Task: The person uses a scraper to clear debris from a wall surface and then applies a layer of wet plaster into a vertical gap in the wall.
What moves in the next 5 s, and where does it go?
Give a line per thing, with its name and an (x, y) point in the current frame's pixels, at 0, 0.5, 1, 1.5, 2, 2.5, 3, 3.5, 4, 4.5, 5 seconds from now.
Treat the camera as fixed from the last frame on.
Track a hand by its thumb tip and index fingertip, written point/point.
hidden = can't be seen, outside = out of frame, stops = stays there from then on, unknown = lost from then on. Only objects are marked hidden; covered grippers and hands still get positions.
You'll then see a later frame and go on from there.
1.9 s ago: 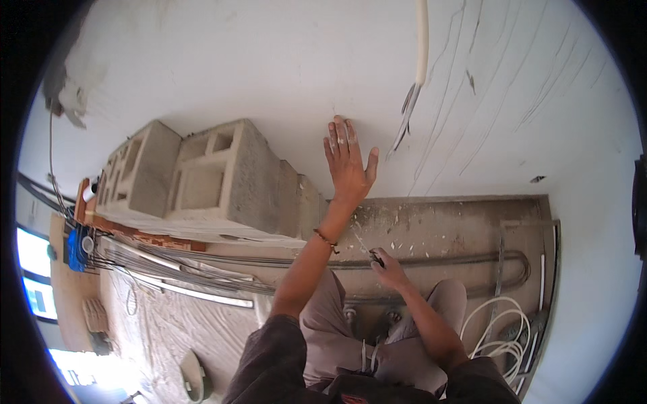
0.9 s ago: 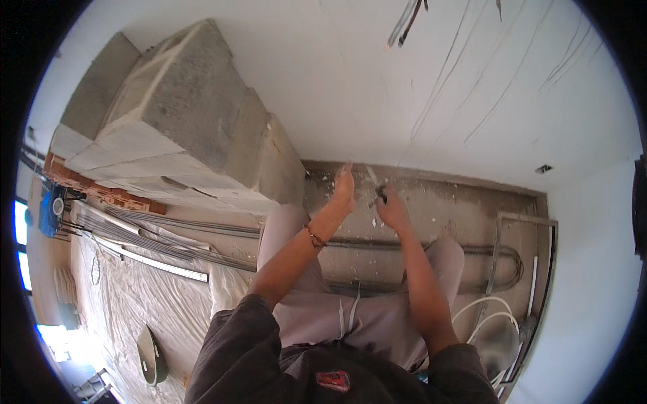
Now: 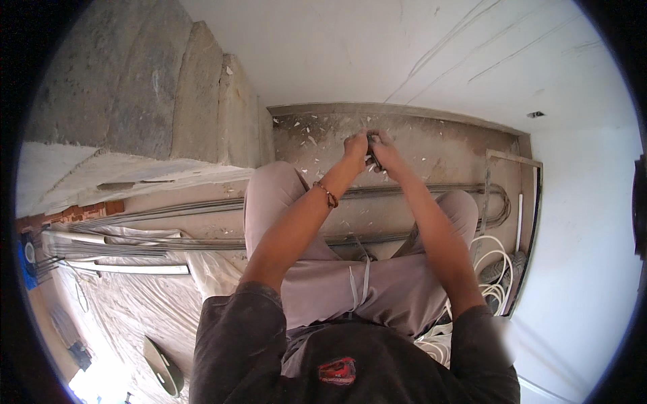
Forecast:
metal scraper with black and green handle: (372, 140) (335, 137) (320, 125) (317, 120) (311, 112) (319, 111) (397, 49) (390, 149) (353, 179) (333, 173) (323, 165)
left hand: (366, 127)/(373, 135) (332, 98)/(333, 99) (295, 112)/(319, 96) (259, 185)/(313, 171) (270, 180)/(312, 170) (276, 174)/(317, 166) (307, 100)/(320, 85) unknown
right hand: (367, 141)/(365, 139) (338, 133)/(333, 135) (325, 118)/(321, 117) (329, 107)/(324, 109) (329, 99)/(322, 101) (333, 99)/(326, 100) (399, 40)/(399, 30) (384, 164)/(399, 138) (346, 188)/(355, 171) (326, 185)/(337, 164) (319, 172)/(331, 159)

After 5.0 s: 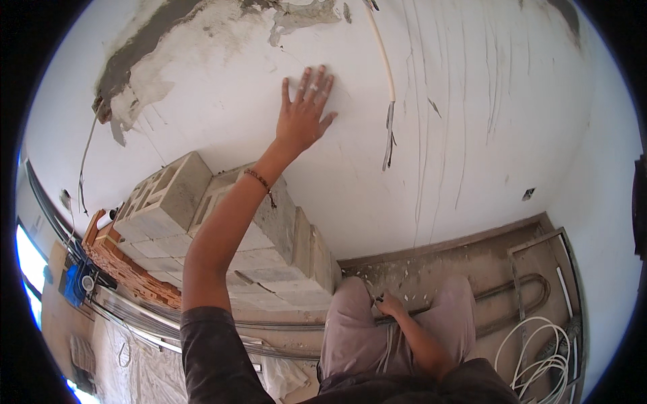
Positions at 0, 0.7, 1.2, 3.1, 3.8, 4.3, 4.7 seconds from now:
metal scraper with black and green handle: (378, 298) (379, 287) (345, 137) (315, 102) (295, 89) (308, 44) (308, 48)
left hand: (336, 112)/(332, 75) (298, 83)/(298, 54) (265, 63)/(254, 37) (247, 67)/(229, 45) (247, 69)/(231, 46) stops
right hand: (375, 302)/(384, 294) (375, 295)/(381, 282) (353, 155)/(355, 135) (320, 113)/(322, 96) (298, 98)/(301, 80) (317, 51)/(321, 36) (321, 62)/(321, 43)

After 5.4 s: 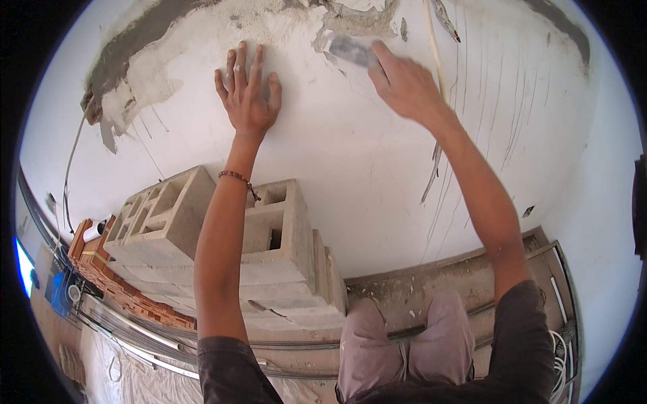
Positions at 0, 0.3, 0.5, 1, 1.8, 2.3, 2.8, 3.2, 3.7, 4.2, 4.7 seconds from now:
metal scraper with black and green handle: (364, 57) (351, 51) (352, 52) (362, 46) (370, 72) (374, 77) (372, 81) (381, 86) (452, 161) (388, 197) (381, 154)
left hand: (272, 75)/(264, 47) (271, 75)/(262, 48) (272, 75)/(264, 48) (273, 72)/(265, 46) (272, 74)/(265, 48) (270, 73)/(263, 47) (269, 75)/(262, 48) (270, 75)/(263, 48) (350, 125)/(355, 94) (309, 87)/(318, 55) (302, 86)/(315, 59)
right hand: (371, 67)/(375, 57) (351, 57)/(360, 47) (353, 58)/(363, 48) (365, 57)/(376, 49) (373, 77)/(384, 67) (376, 81)/(389, 73) (378, 87)/(389, 79) (389, 92)/(399, 82) (446, 175)/(442, 150) (386, 215)/(392, 190) (379, 170)/(382, 149)

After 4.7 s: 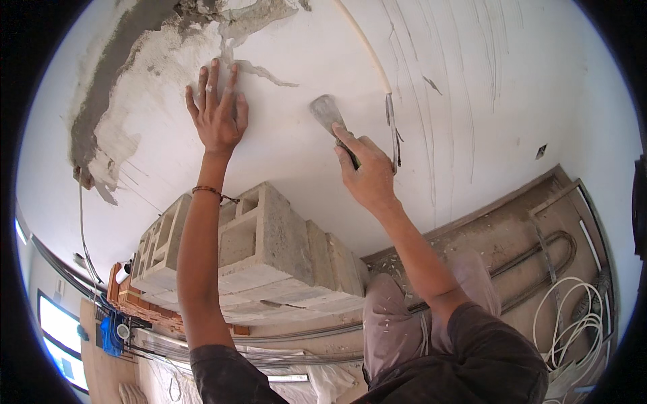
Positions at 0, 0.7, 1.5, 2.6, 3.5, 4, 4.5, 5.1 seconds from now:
metal scraper with black and green handle: (338, 132) (324, 124) (315, 124) (356, 94) (351, 81) (361, 97) (352, 112) (339, 127)
right hand: (340, 150)/(337, 127) (329, 143)/(321, 120) (320, 140)/(313, 120) (365, 102)/(363, 85) (361, 87)/(361, 77) (361, 105)/(366, 92) (354, 124)/(361, 109) (349, 136)/(353, 127)

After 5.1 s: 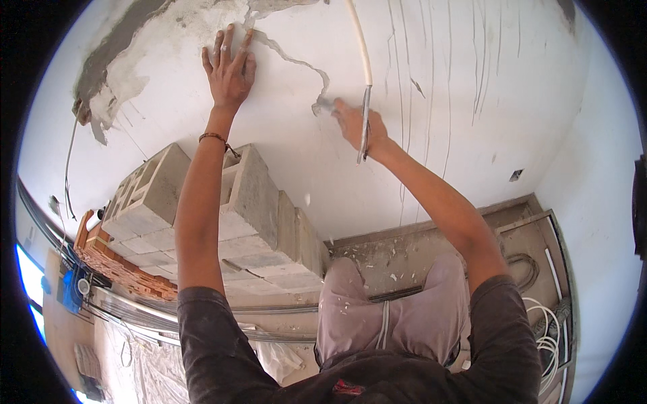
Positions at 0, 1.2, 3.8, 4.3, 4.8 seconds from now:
metal scraper with black and green handle: (330, 108) (337, 132) (339, 157) (327, 170) (326, 173)
right hand: (337, 118)/(341, 111) (344, 139)/(347, 133) (342, 169)/(340, 157) (331, 176)/(333, 170) (331, 179)/(333, 173)

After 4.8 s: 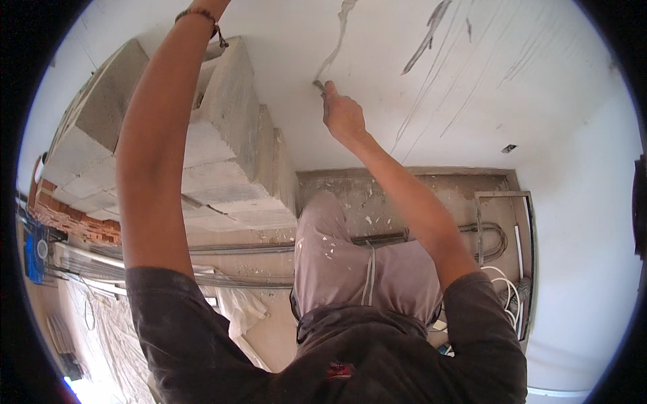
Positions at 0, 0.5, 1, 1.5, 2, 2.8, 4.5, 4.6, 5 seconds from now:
metal scraper with black and green handle: (323, 92) (332, 87) (357, 207) (340, 224) (356, 212) (371, 163) (354, 104) (356, 102) (349, 102)
right hand: (329, 100)/(331, 93) (335, 98)/(336, 85) (348, 201)/(351, 186) (344, 235)/(341, 217) (358, 222)/(357, 207) (379, 177)/(376, 162) (366, 114)/(362, 100) (369, 116)/(365, 102) (361, 117)/(359, 102)

